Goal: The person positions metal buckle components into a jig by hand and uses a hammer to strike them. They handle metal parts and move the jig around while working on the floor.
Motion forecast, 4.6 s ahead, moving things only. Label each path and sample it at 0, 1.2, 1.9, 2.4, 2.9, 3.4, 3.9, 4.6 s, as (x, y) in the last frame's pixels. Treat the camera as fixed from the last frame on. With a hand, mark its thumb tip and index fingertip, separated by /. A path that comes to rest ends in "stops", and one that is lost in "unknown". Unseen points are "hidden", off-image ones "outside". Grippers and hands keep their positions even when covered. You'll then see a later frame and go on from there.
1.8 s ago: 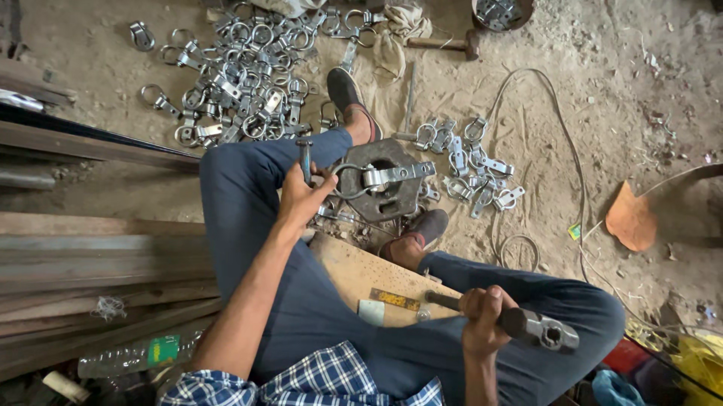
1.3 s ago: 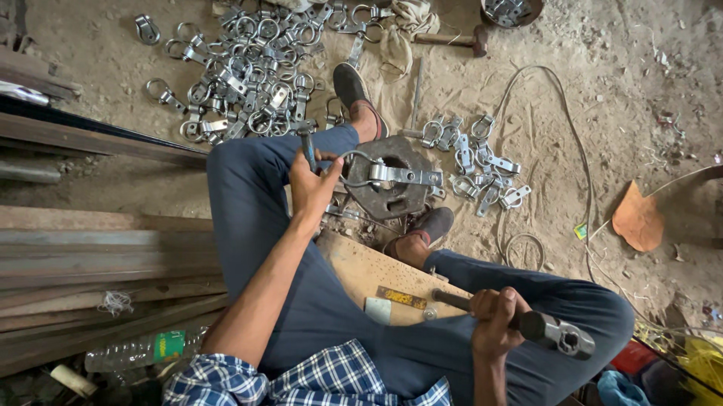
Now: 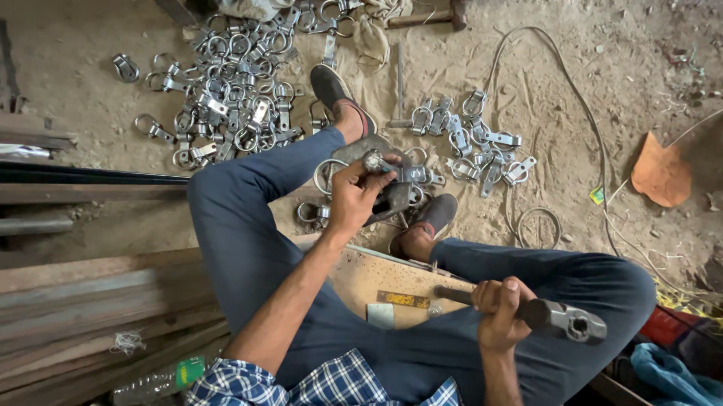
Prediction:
small sledge hammer with dark handle: (533, 312) (532, 312) (536, 309) (532, 296) (526, 210) (457, 241) (464, 206) (649, 271)
steel punch with mushroomed head: (376, 165) (379, 165) (376, 166) (380, 166) (392, 169) (399, 173) (410, 174) (418, 165)
metal buckle with ring and strap: (406, 175) (404, 173) (405, 169) (351, 166) (354, 171) (353, 175) (360, 178) (363, 172)
left hand: (395, 174)/(394, 159) (397, 171)/(394, 160) (395, 170)/(391, 159) (398, 174)/(396, 162) (401, 177)/(400, 163) (406, 181)/(400, 163) (411, 183)/(407, 164) (415, 177)/(412, 159)
right hand: (513, 279)/(503, 307) (514, 279)/(503, 306) (520, 277)/(504, 305) (511, 266)/(506, 288) (517, 223)/(519, 214) (453, 249)/(445, 249) (461, 220)/(454, 217) (490, 224)/(490, 219)

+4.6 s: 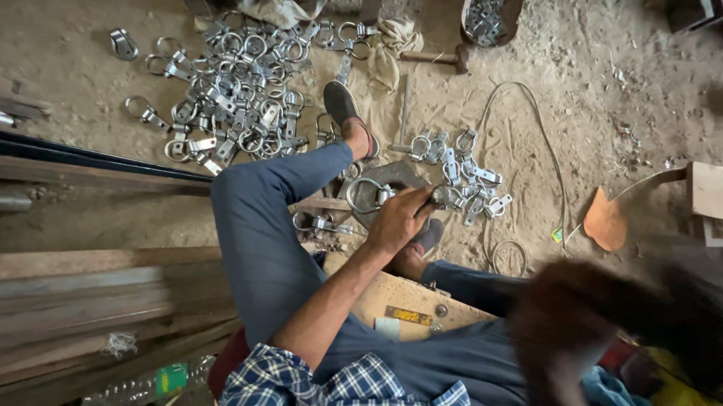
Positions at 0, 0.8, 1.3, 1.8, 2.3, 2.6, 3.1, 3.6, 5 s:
small sledge hammer with dark handle: (633, 310) (541, 339) (531, 325) (526, 317) (525, 313) (522, 313) (543, 266) (459, 312) (508, 328)
steel punch with mushroomed head: (438, 197) (395, 197) (403, 189) (403, 194) (410, 197) (417, 201) (427, 214) (411, 213) (408, 129)
metal buckle with ring and strap: (385, 196) (414, 200) (417, 197) (393, 194) (385, 193) (384, 198) (384, 211) (380, 209) (395, 211)
left hand: (434, 207)/(433, 191) (411, 203)/(411, 196) (420, 195)/(417, 186) (421, 197)/(417, 189) (424, 201)/(423, 188) (426, 208)/(428, 192) (427, 223)/(424, 209) (424, 219)/(421, 204) (415, 144)/(404, 138)
right hand: (498, 258)/(497, 253) (559, 347)/(527, 341) (552, 337)/(520, 331) (548, 326)/(513, 322) (547, 319)/(510, 319) (534, 322)/(521, 316) (516, 287)/(515, 301) (473, 320)/(481, 303) (516, 339)/(494, 344)

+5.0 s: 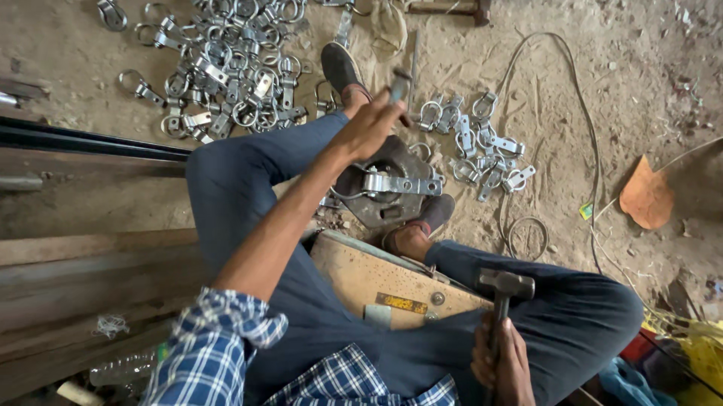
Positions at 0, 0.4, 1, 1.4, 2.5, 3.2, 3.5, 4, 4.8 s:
small sledge hammer with dark handle: (500, 309) (494, 305) (491, 303) (489, 305) (489, 306) (487, 306) (484, 308) (603, 284) (503, 335)
steel punch with mushroomed head: (399, 90) (389, 170) (387, 175) (382, 174) (378, 176) (398, 179) (413, 183) (418, 189) (392, 176)
metal buckle with ring and strap: (384, 183) (407, 182) (403, 181) (400, 180) (400, 182) (362, 175) (361, 177) (369, 182) (370, 172)
left hand: (406, 108)/(397, 100) (403, 176)/(403, 166) (405, 181)/(402, 170) (402, 181)/(399, 170) (399, 184)/(396, 173) (412, 187)/(412, 173) (410, 194)/(413, 169) (416, 200)/(416, 181) (405, 182)/(407, 174)
right hand: (507, 320)/(484, 324) (500, 315)/(478, 322) (494, 314)/(476, 325) (493, 312)/(473, 322) (494, 312)/(471, 325) (498, 315)/(470, 326) (486, 317)/(466, 323) (519, 273)/(514, 274) (515, 349)/(489, 341)

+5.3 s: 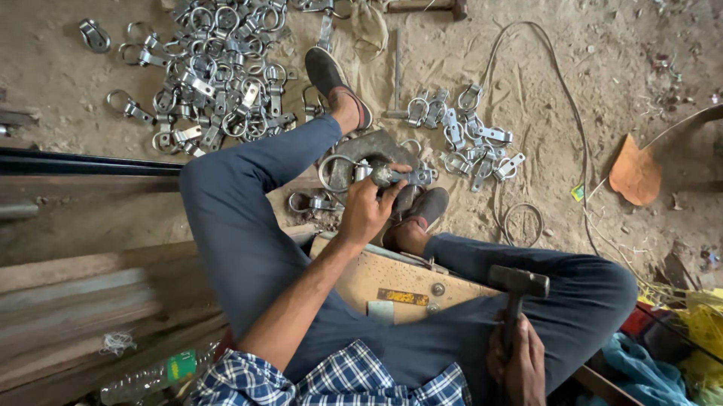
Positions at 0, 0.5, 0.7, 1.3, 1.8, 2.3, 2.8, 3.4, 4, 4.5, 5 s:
small sledge hammer with dark handle: (513, 307) (512, 305) (508, 305) (715, 311) (512, 298) (520, 322) (519, 314) (493, 296) (462, 223) (513, 328) (508, 317)
steel punch with mushroomed head: (390, 177) (388, 176) (398, 178) (416, 182) (398, 177) (379, 175) (385, 175) (412, 185) (413, 187) (369, 159) (376, 165)
metal buckle with ring and strap: (365, 173) (366, 172) (366, 172) (365, 179) (363, 179) (360, 178) (361, 173) (367, 176) (372, 181) (388, 176) (355, 169)
left hand: (405, 181)/(406, 171) (405, 181)/(405, 172) (409, 184)/(409, 171) (414, 192)/(413, 179) (406, 187)/(404, 178) (396, 178)/(398, 170) (401, 179)/(402, 171) (407, 194)/(411, 171) (416, 193)/(416, 174) (390, 163)/(388, 155) (394, 169)/(392, 160)
right hand: (524, 321)/(497, 315) (524, 318)/(495, 314) (517, 318)/(514, 308) (503, 252)/(511, 253) (521, 318)/(498, 322) (531, 336)/(500, 338) (528, 329)/(499, 328) (493, 313)/(478, 321) (460, 268)/(467, 255) (518, 347)/(501, 338) (518, 335)/(489, 332)

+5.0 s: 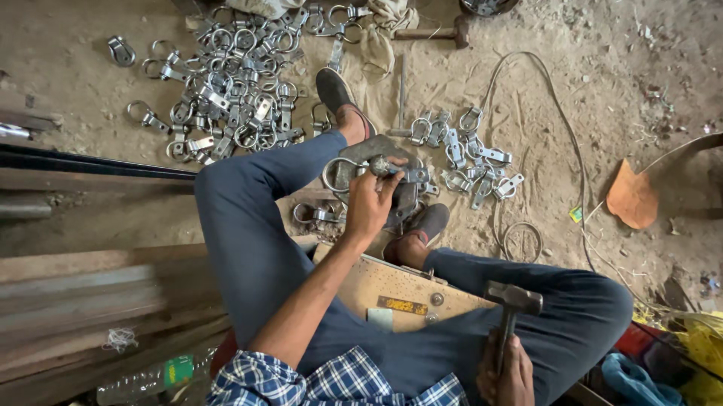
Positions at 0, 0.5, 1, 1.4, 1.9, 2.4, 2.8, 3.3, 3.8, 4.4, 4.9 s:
small sledge hammer with dark handle: (507, 321) (506, 322) (503, 323) (504, 322) (513, 320) (518, 326) (526, 324) (529, 311) (530, 317) (498, 324) (488, 325)
steel punch with mushroomed head: (385, 168) (386, 167) (398, 168) (406, 160) (312, 157) (398, 121) (459, 184) (322, 164) (318, 137) (372, 132) (312, 114)
metal buckle with ring and strap: (366, 171) (366, 171) (367, 171) (367, 172) (382, 181) (384, 189) stops
left hand: (402, 172)/(400, 164) (403, 170)/(403, 165) (411, 176)/(412, 163) (416, 169)/(414, 159) (344, 174)/(320, 166) (385, 134)/(388, 130) (445, 167)/(450, 169) (335, 178)/(334, 167) (327, 148)/(339, 147) (375, 137)/(383, 145) (325, 132)/(331, 123)
right hand: (517, 339)/(489, 336) (514, 339)/(488, 336) (512, 338)/(485, 340) (513, 338)/(486, 340) (522, 334)/(496, 335) (529, 344)/(501, 342) (534, 341)/(506, 341) (542, 330)/(515, 331) (541, 333)/(518, 339) (504, 342)/(486, 341) (490, 349)/(476, 345)

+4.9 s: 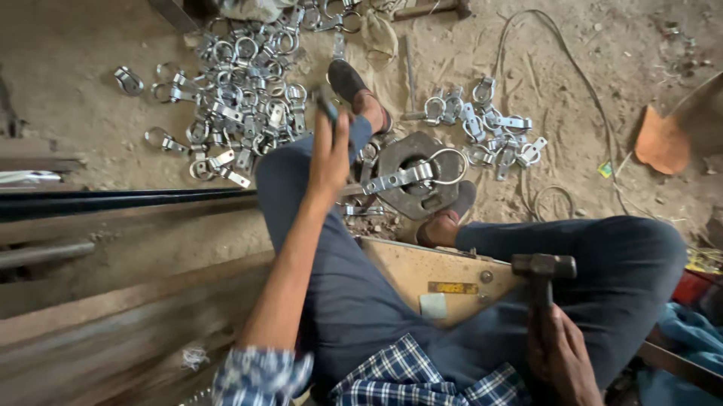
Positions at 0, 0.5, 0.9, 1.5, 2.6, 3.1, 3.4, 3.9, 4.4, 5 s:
small sledge hammer with dark handle: (543, 292) (527, 284) (535, 280) (538, 283) (535, 282) (533, 282) (533, 282) (545, 289) (539, 291) (538, 290)
steel punch with mushroomed head: (327, 105) (340, 187) (344, 174) (354, 175) (373, 172) (374, 169) (358, 166) (336, 162) (338, 165) (353, 167)
metal buckle with ring and strap: (415, 175) (410, 169) (405, 170) (409, 171) (409, 172) (409, 170) (409, 167) (397, 161) (399, 161) (406, 161)
left hand: (344, 121)/(347, 111) (352, 196)/(355, 180) (353, 189)/(356, 179) (365, 179)/(367, 169) (382, 178)/(378, 168) (381, 176)/(377, 165) (372, 173)/(371, 165) (352, 167)/(351, 161) (354, 170)/(355, 162) (364, 175)/(365, 163)
right hand: (550, 316)/(534, 314) (538, 300)/(518, 314) (548, 295)/(529, 309) (549, 297)/(526, 308) (545, 295)/(522, 309) (542, 295)/(519, 308) (543, 297)/(522, 311) (549, 321)/(544, 305) (551, 310)/(532, 310) (544, 304)/(522, 312)

